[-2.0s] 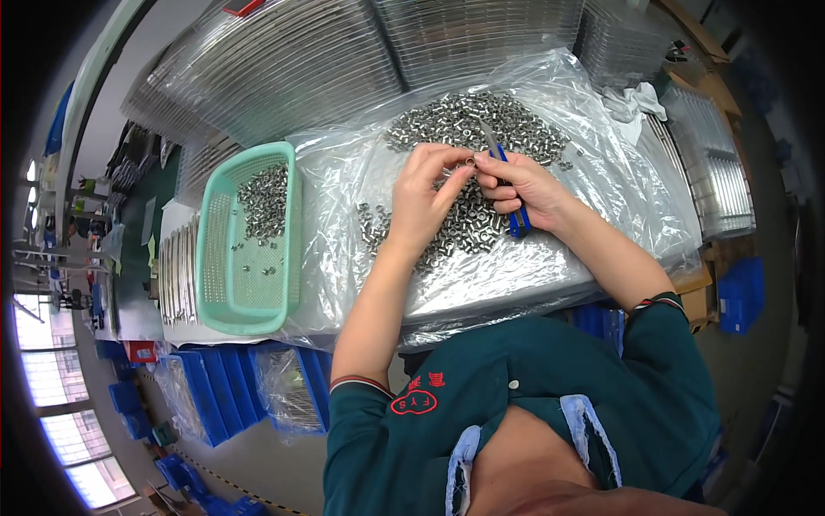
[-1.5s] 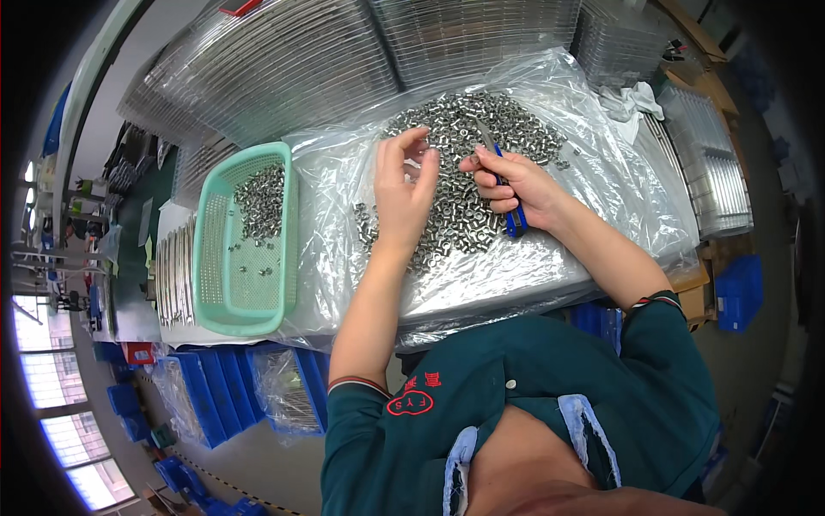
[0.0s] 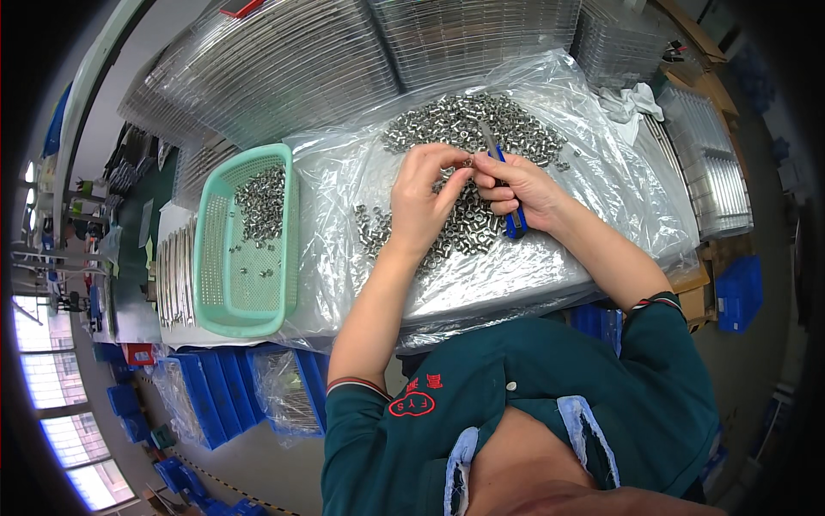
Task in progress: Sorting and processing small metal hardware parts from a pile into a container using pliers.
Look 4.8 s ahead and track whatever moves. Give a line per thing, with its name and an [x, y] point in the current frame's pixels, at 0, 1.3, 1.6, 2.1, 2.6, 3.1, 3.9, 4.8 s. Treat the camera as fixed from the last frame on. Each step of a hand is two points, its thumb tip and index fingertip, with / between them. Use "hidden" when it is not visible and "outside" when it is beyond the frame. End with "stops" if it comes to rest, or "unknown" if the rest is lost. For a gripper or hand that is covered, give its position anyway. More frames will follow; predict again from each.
small metal ring fitting: hidden hidden hidden [399, 159] [468, 161] stops
left hand: [468, 172]/[463, 156] [346, 135]/[358, 122] [394, 157]/[387, 144] [397, 164]/[389, 159] [465, 168]/[460, 155] [462, 167]/[461, 152] [470, 171]/[466, 155] [463, 167]/[466, 151]

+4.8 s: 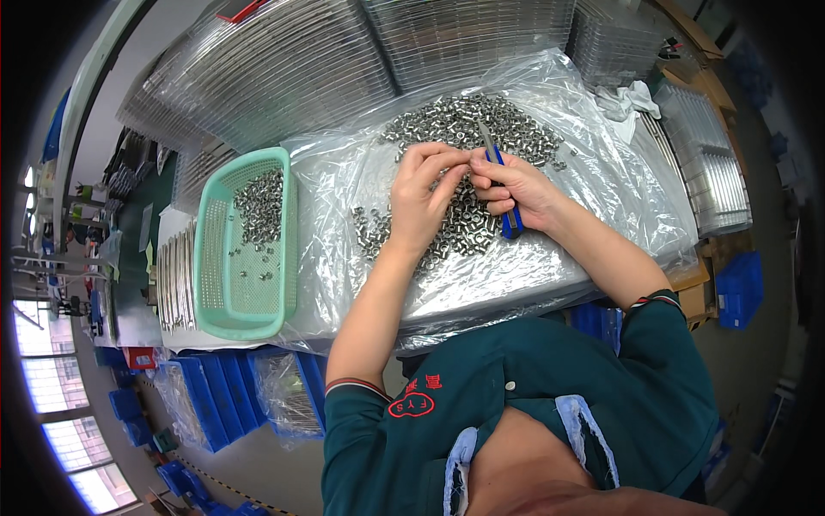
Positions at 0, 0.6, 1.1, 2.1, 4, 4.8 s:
left hand: [459, 168]/[462, 152] [464, 170]/[462, 153] [470, 172]/[463, 155] [377, 143]/[376, 129] [467, 175]/[463, 158] [465, 170]/[459, 158]

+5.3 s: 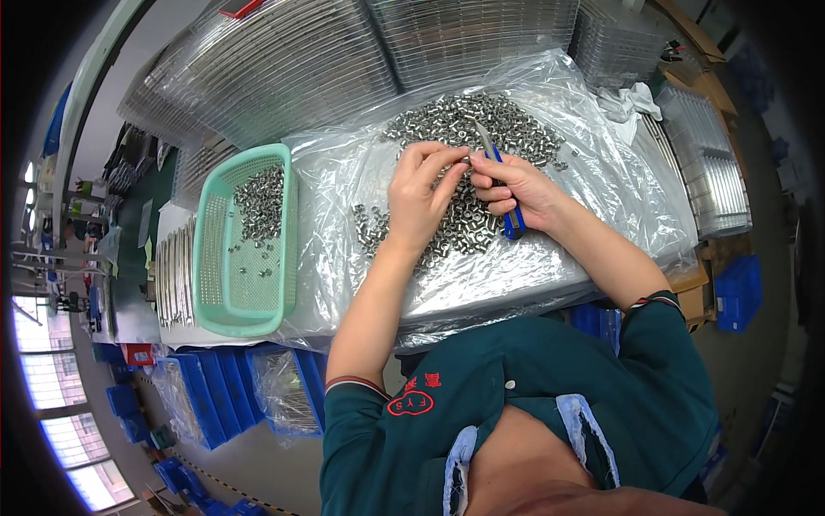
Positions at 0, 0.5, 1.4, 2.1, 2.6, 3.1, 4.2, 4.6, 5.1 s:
blue-handled utility knife: [500, 182] [501, 181] hidden [518, 166] [498, 156] [500, 155] [501, 179] stops
small metal ring fitting: [467, 159] [468, 160] [470, 163] [440, 144] [440, 145] [447, 150] [468, 159] stops
left hand: [462, 167]/[462, 151] [462, 169]/[460, 150] [469, 172]/[461, 157] [443, 153]/[445, 137] [439, 152]/[436, 138] [444, 157]/[442, 144] [460, 167]/[447, 133] [466, 169]/[466, 158] [466, 169]/[466, 157]

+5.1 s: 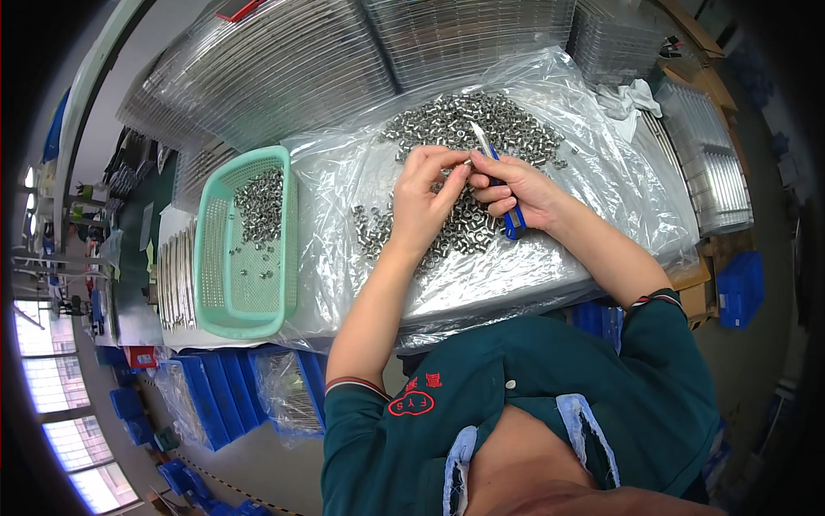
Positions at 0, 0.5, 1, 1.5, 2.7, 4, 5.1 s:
small metal ring fitting: hidden hidden hidden hidden [409, 159] [470, 154] [465, 155]
left hand: [464, 169]/[465, 156] [460, 168]/[454, 152] [464, 168]/[459, 153] [461, 167]/[459, 150] [407, 166]/[404, 160] [430, 161]/[434, 159] [461, 166]/[462, 149]

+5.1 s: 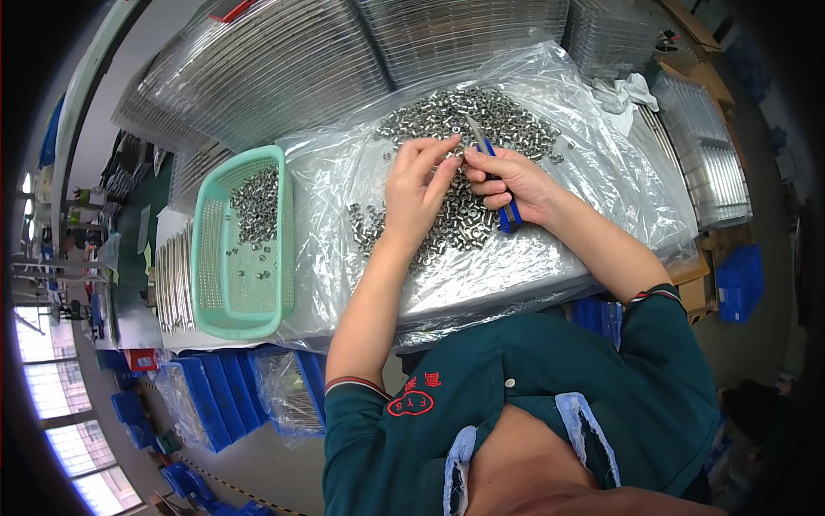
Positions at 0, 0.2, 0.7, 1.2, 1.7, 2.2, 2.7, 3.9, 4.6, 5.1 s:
small metal ring fitting: hidden hidden hidden hidden hidden hidden [396, 145] [463, 156] [461, 154] [437, 143]
left hand: [456, 162]/[458, 145] [456, 164]/[456, 148] [461, 165]/[456, 151] [465, 166]/[458, 151] [462, 164]/[455, 151] [333, 133]/[341, 125] [396, 152]/[390, 144] [457, 165]/[453, 148] [458, 163]/[451, 150] [436, 153]/[426, 143]
right hand: [469, 150]/[471, 163] [469, 150]/[470, 164] [470, 151]/[471, 164] [471, 149]/[470, 164] [469, 151]/[464, 164] [474, 146]/[456, 158] [474, 146]/[459, 161] [472, 147]/[466, 164] [474, 145]/[465, 160] [471, 160]/[454, 138]

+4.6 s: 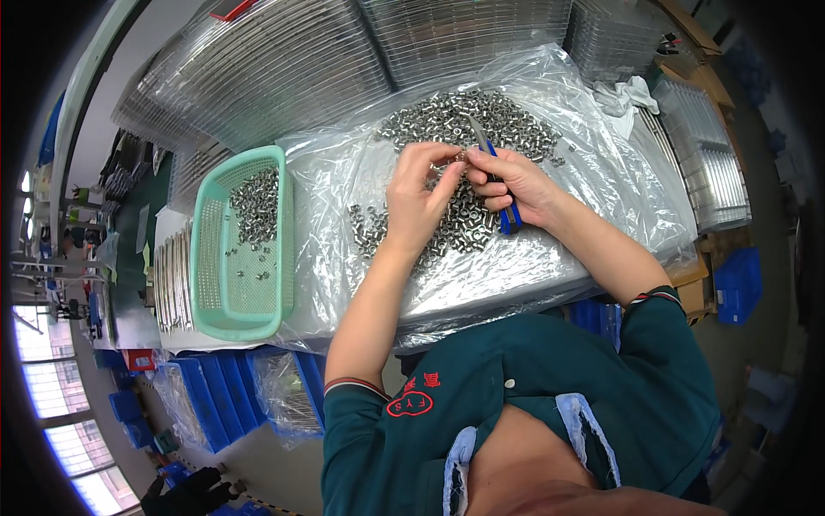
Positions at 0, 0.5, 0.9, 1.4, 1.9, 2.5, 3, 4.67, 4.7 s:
blue-handled utility knife: [496, 177] [492, 163] [491, 167] [494, 162] [506, 158] [500, 174] [500, 171] [490, 156] [489, 156]
small metal ring fitting: [462, 156] [438, 144] [438, 147] [443, 148] [443, 149] [462, 155] [465, 156] [434, 142] [433, 142]
left hand: [459, 165]/[452, 151] [437, 154]/[427, 144] [439, 157]/[431, 147] [438, 157]/[435, 147] [441, 157]/[439, 145] [456, 164]/[453, 147] [460, 165]/[455, 153] [435, 150]/[430, 131] [434, 150]/[429, 132]
right hand: [475, 147]/[466, 162] [473, 162]/[455, 139] [470, 168]/[452, 146] [476, 164]/[459, 140] [479, 147]/[465, 142] [472, 151]/[470, 164] [474, 147]/[478, 165] [480, 154]/[472, 137] [477, 158]/[470, 142]

